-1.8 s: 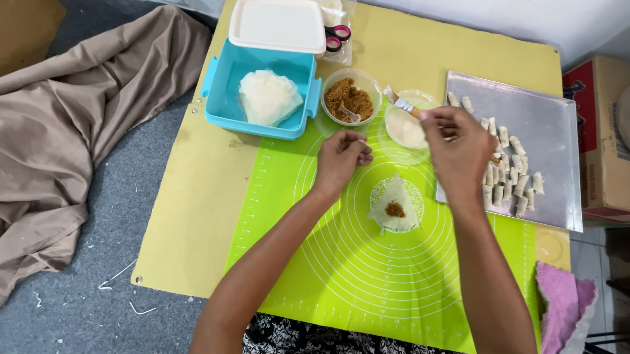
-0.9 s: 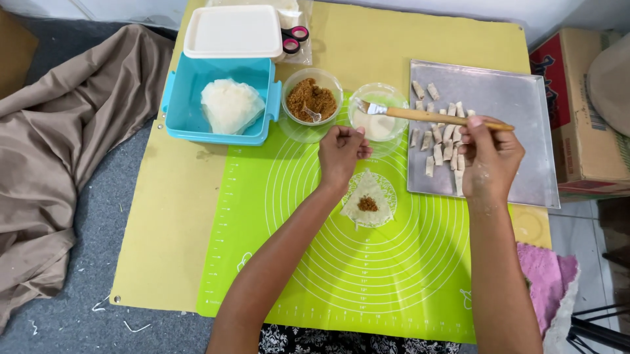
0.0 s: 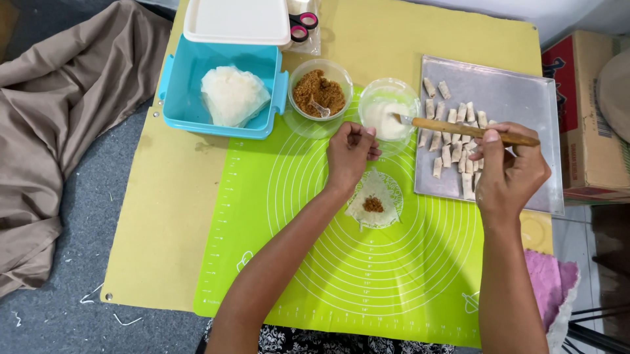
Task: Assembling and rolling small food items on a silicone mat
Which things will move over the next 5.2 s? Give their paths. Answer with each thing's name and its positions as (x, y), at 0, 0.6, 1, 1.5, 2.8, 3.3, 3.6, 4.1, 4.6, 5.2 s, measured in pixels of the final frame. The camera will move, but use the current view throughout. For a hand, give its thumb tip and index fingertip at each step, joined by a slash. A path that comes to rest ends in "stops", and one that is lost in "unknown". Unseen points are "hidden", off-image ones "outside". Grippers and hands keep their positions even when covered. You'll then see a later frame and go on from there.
wooden-handled pastry brush: (465, 130) (443, 130) (472, 143) (476, 150) (452, 186) (454, 190) (454, 192) (461, 192) (480, 165) (415, 107)
left hand: (373, 130)/(369, 136) (368, 130)/(369, 138) (368, 132)/(368, 138) (365, 133)/(364, 140) (363, 186)/(355, 172) (361, 186)/(355, 172) (359, 187)/(355, 171) (358, 186)/(353, 171) (371, 174)/(357, 164) (368, 127)/(369, 133)
right hand: (493, 130)/(493, 128) (483, 132)/(478, 138) (516, 147)/(513, 149) (525, 161)/(520, 161) (493, 186)/(490, 187) (500, 190)/(496, 190) (493, 193)/(494, 190) (503, 193)/(504, 192) (527, 180)/(519, 178) (460, 122)/(449, 126)

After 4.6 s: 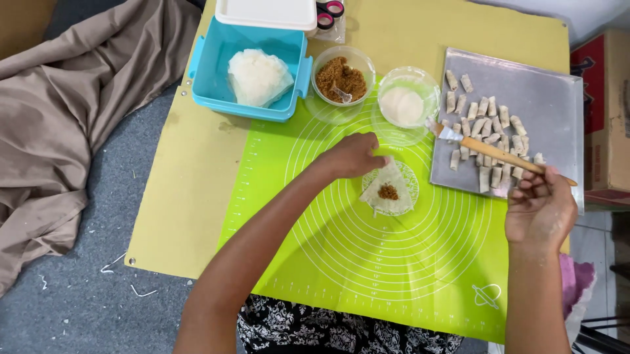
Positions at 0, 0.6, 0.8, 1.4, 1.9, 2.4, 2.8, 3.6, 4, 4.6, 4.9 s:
wooden-handled pastry brush: (500, 154) (435, 96) stops
thin pastry wrapper with brown filling: (388, 190) (388, 190) (388, 190) (388, 190) (388, 178) (394, 185) (396, 187) (393, 181) (390, 176) (389, 176) (389, 182)
left hand: (389, 160)/(375, 151) (389, 113)/(389, 120) (388, 112)/(389, 118) (373, 135)/(374, 134) (369, 161)/(369, 157) (377, 206)/(388, 197) (378, 216)/(390, 200) (377, 215)/(389, 197) (376, 217)/(386, 200) stops
right hand: (548, 170)/(541, 168) (482, 111)/(471, 115) (480, 110)/(469, 115) (416, 176)/(424, 173) (364, 197)/(376, 196) (397, 198)/(402, 198) (413, 194)/(416, 193) (400, 197)/(402, 195) (389, 194)/(388, 190) (390, 199)/(385, 188) (398, 197)/(391, 187)

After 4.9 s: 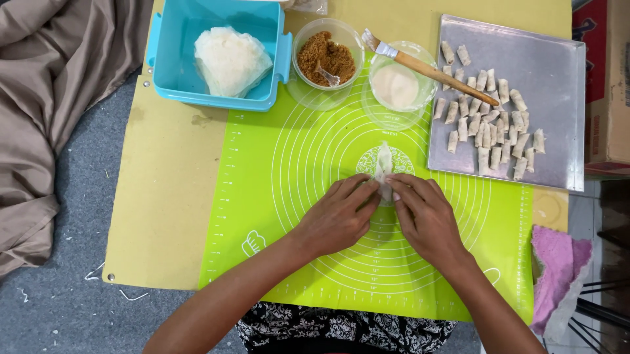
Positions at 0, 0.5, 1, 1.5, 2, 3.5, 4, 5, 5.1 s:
thin pastry wrapper with brown filling: (384, 173) (391, 170) (395, 173) (389, 171) (389, 168) (388, 162) (388, 161) (396, 159) (396, 160)
left hand: (369, 212)/(379, 198) (387, 198)/(385, 203) (378, 194)/(376, 194) (376, 190)/(372, 191) (376, 190)/(377, 189) (375, 181)/(376, 183) (378, 174)/(377, 174) (385, 173)/(387, 173) (386, 173)/(387, 173)
right hand: (395, 193)/(388, 182) (404, 199)/(397, 187) (403, 198)/(403, 193) (393, 191)/(400, 186) (398, 188)/(394, 189) (395, 178)/(395, 175) (396, 175)/(394, 173) (400, 173)/(400, 171) (400, 173)/(400, 171)

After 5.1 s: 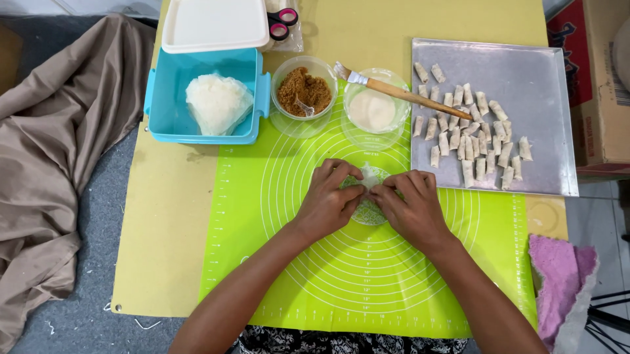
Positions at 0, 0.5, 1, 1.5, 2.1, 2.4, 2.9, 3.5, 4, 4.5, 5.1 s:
thin pastry wrapper with brown filling: (370, 180) (370, 182) (371, 187) (372, 187) (369, 183) (371, 182) (367, 180) (365, 177) (364, 175) (364, 170) (364, 165)
left hand: (363, 194)/(363, 193) (363, 198)/(363, 195) (364, 202)/(362, 198) (365, 206)/(364, 197) (362, 190)/(358, 191) (362, 192)/(360, 193) (362, 191)/(359, 187) (359, 187)/(362, 188) (356, 185)/(358, 179) (353, 188)/(360, 176) (343, 185)/(356, 166)
right hand: (376, 192)/(375, 190) (376, 197)/(374, 192) (378, 202)/(375, 199) (375, 201)/(374, 198) (374, 197)/(371, 195) (377, 192)/(373, 190) (376, 188)/(370, 184) (379, 184)/(372, 179) (373, 185)/(369, 178) (372, 168)/(371, 164) (368, 165)/(370, 162)

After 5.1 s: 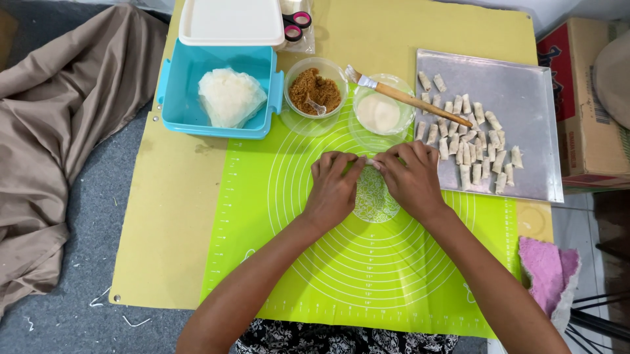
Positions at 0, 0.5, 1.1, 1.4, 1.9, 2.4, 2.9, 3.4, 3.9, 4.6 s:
thin pastry wrapper with brown filling: (372, 162) (367, 159) (362, 162) (362, 165) (380, 166) (385, 175) (415, 172) (445, 164) (449, 167) (443, 160)
left hand: (350, 181)/(363, 163) (347, 185)/(363, 165) (359, 178)/(363, 173) (360, 175)/(363, 172) (389, 180)/(391, 169) (396, 186)/(398, 177) (428, 188)/(426, 174) (450, 186)/(458, 170) (447, 180)/(457, 170) (442, 181)/(453, 174)
right hand: (376, 161)/(378, 159) (382, 160)/(378, 158) (380, 172)/(378, 167) (381, 179)/(377, 171) (384, 189)/(387, 168) (403, 189)/(401, 176) (431, 187)/(434, 169) (464, 165)/(464, 158) (470, 168)/(470, 163) (493, 171)/(487, 162)

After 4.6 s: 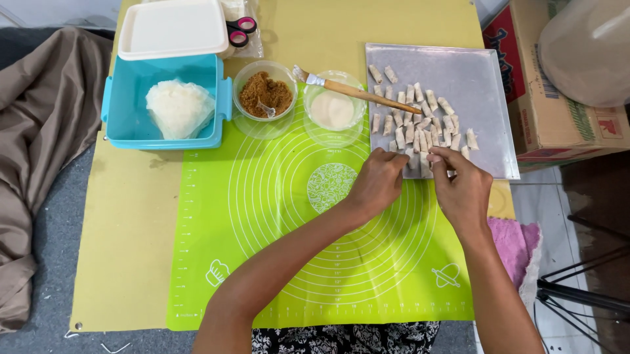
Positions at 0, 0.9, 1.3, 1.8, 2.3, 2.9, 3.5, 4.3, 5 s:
thin plain pastry wrapper: (180, 108) (180, 108) (180, 108) (180, 103) (192, 94) (172, 99) (178, 79) (323, 162) (333, 188)
left hand: (397, 172)/(407, 164) (183, 129)/(176, 117) (158, 114)/(143, 106) (167, 113)/(150, 107) (163, 85)/(145, 91) (135, 126)/(136, 91) (146, 118)/(137, 95) (303, 172)/(305, 120) (317, 200)/(323, 189)
right hand: (439, 158)/(432, 149) (192, 117)/(189, 111) (182, 115)/(178, 101) (181, 116)/(178, 106) (185, 86)/(184, 75) (160, 84)/(164, 81) (156, 72)/(167, 69) (328, 157)/(337, 138) (340, 193)/(335, 185)

